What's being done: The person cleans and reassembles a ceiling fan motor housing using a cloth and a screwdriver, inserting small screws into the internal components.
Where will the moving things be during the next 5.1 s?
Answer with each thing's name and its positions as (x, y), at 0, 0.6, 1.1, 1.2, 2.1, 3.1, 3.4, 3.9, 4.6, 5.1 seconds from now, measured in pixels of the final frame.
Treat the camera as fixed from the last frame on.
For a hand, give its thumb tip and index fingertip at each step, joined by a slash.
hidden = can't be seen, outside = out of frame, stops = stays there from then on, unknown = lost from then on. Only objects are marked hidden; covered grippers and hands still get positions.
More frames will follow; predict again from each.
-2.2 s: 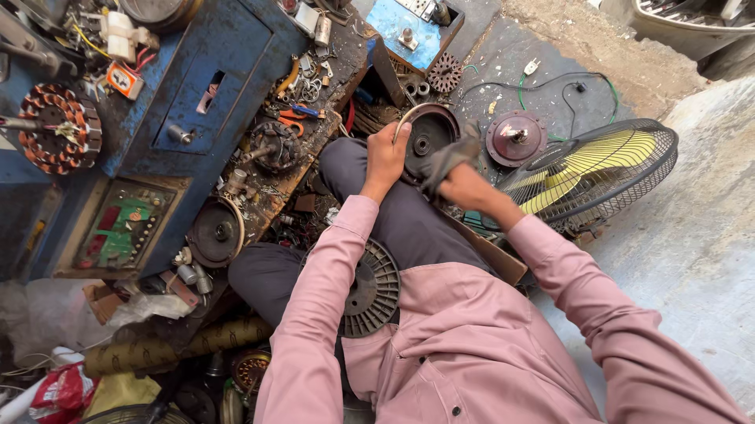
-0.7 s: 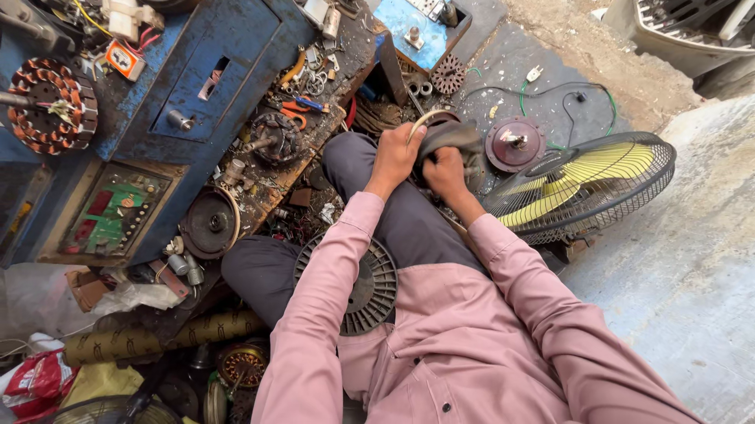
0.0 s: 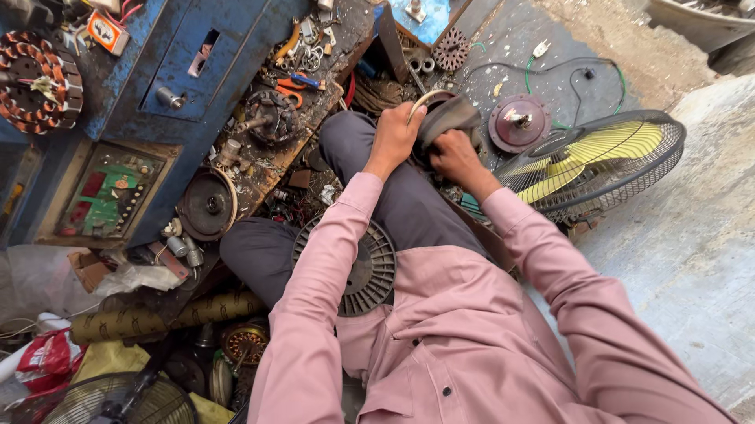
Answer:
round metal fan motor cover: (436, 118) (433, 117) (434, 118) (433, 118) (431, 114) (430, 116) (431, 116) (402, 110) (286, 273) (292, 257)
dirty gray cloth: (452, 121) (449, 135) (454, 126) (447, 124) (443, 127) (449, 125) (454, 131) (461, 152) hidden hidden
left hand: (424, 105)/(414, 118) (420, 104)/(407, 119) (422, 106)/(412, 119) (421, 107)/(411, 120) (419, 102)/(408, 116) (421, 104)/(409, 117) (423, 102)/(410, 115) (372, 95)/(371, 101) (254, 301)/(259, 293) (310, 286)/(298, 282)
right hand: (431, 150)/(430, 146) (422, 158)/(419, 153) (434, 152)/(437, 146) (434, 149)/(437, 143) (432, 148)/(432, 140) (420, 144)/(430, 136) (423, 127)/(436, 121) (461, 127)/(460, 133) (326, 292)/(290, 273) (333, 293)/(312, 267)

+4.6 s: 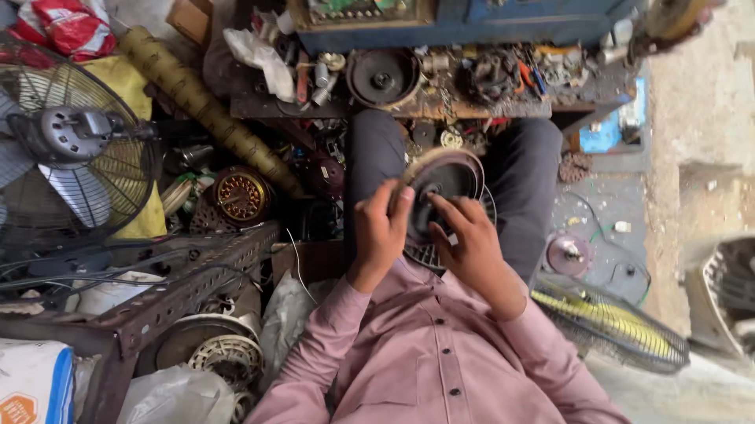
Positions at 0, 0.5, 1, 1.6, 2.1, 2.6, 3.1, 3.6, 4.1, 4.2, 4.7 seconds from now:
round metal fan motor cover: (439, 192) (479, 189) (495, 241) (481, 239) (447, 220) stops
blue-handled screwdriver: (537, 78) (537, 78) (537, 78) (537, 78) (565, 108) (598, 142) (636, 182) (478, 216) (476, 215) stops
left hand: (408, 185)/(405, 184) (496, 221)/(500, 211) (390, 172)/(382, 159) (450, 317)/(423, 260) (408, 201)/(412, 203) (416, 202)/(416, 198) (415, 213)/(411, 200) (424, 200)/(422, 194) (424, 206)/(421, 203) stops
right hand: (436, 232)/(435, 195) (449, 239)/(446, 207) (453, 298)/(448, 280) (448, 314)/(436, 284) (466, 292)/(464, 261) (535, 86)/(545, 75) (666, 174)/(647, 176) (547, 215)/(529, 235) (541, 208)/(519, 226) (534, 212)/(513, 226) (482, 210)/(480, 209)

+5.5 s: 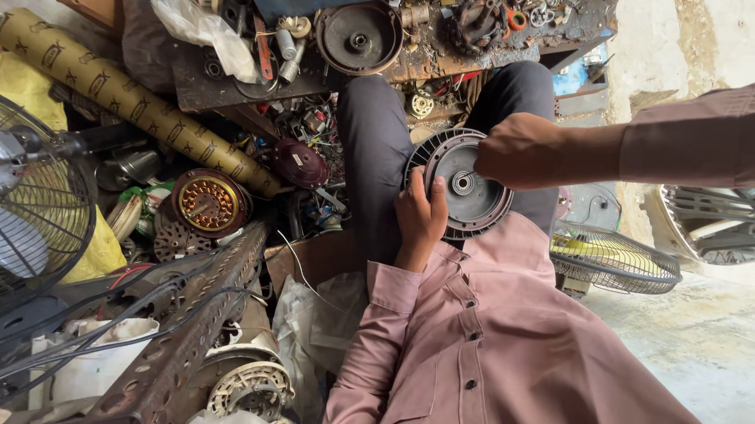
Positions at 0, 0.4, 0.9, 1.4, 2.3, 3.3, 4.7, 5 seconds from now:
round metal fan motor cover: (466, 183) (466, 182) (463, 183) (459, 180) (463, 179) (464, 183) (452, 176) (458, 179)
blue-handled screwdriver: (477, 171) (474, 174) (474, 174) (474, 175) (477, 182) (483, 183) (502, 175) (515, 187)
left hand: (439, 177)/(433, 174) (435, 175)/(433, 168) (431, 176)/(425, 164) (428, 173)/(423, 165) (432, 181)/(425, 171) (432, 186)/(424, 175) (432, 146)/(424, 143) (431, 166)/(427, 161)
right hand: (499, 169)/(500, 172) (492, 171)/(475, 175) (471, 172)/(472, 170) (490, 185)/(479, 179) (512, 190)/(472, 178) (495, 197)/(482, 187) (502, 188)/(485, 172) (505, 205)/(491, 190)

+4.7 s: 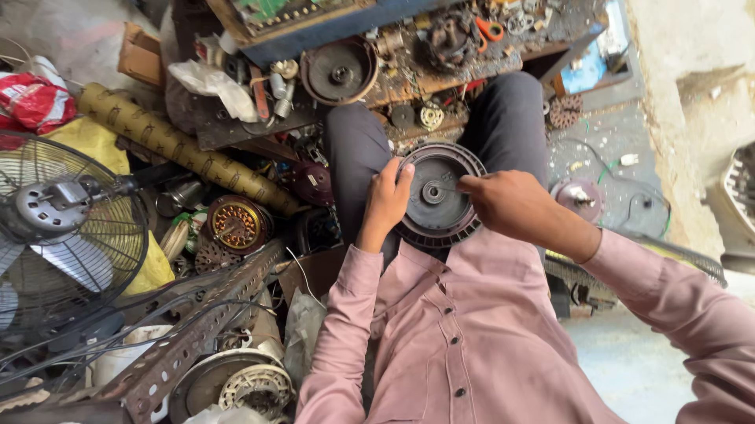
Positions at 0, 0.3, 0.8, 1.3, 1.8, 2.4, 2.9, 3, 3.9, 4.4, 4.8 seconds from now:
blue-handled screwdriver: (461, 191) (467, 203) (455, 200) (463, 189) (442, 187) (451, 178) (464, 189) (468, 190) (466, 197) (464, 195) (463, 204)
left hand: (411, 164)/(408, 161) (408, 184)/(407, 178) (408, 188)/(408, 190) (405, 186)/(405, 188) (403, 181)/(399, 186) (407, 188)/(394, 174) (406, 190)/(395, 175) (407, 189)/(398, 179) stops
right hand: (476, 201)/(460, 186) (479, 218)/(465, 204) (474, 213)/(459, 205) (471, 191)/(463, 187) (449, 188)/(456, 191) (455, 175)/(451, 173) (473, 192)/(470, 187) (479, 196)/(478, 188) (474, 200)/(469, 201) (476, 200)/(477, 196) (468, 209)/(471, 204)

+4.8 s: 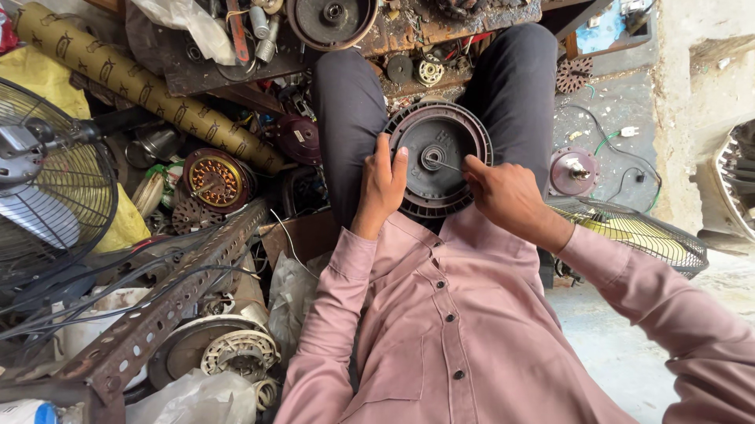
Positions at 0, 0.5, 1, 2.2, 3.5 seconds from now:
blue-handled screwdriver: (462, 171) (461, 176) (474, 158) (462, 148) hidden
left hand: (404, 150)/(395, 141) (403, 154)/(385, 135) (403, 155)/(388, 135) (414, 162)/(397, 161) (424, 115)/(420, 104)
right hand: (468, 177)/(470, 172) (462, 181)/(470, 174) (479, 177)/(481, 163) (474, 163)/(472, 146) (539, 13)/(546, 2)

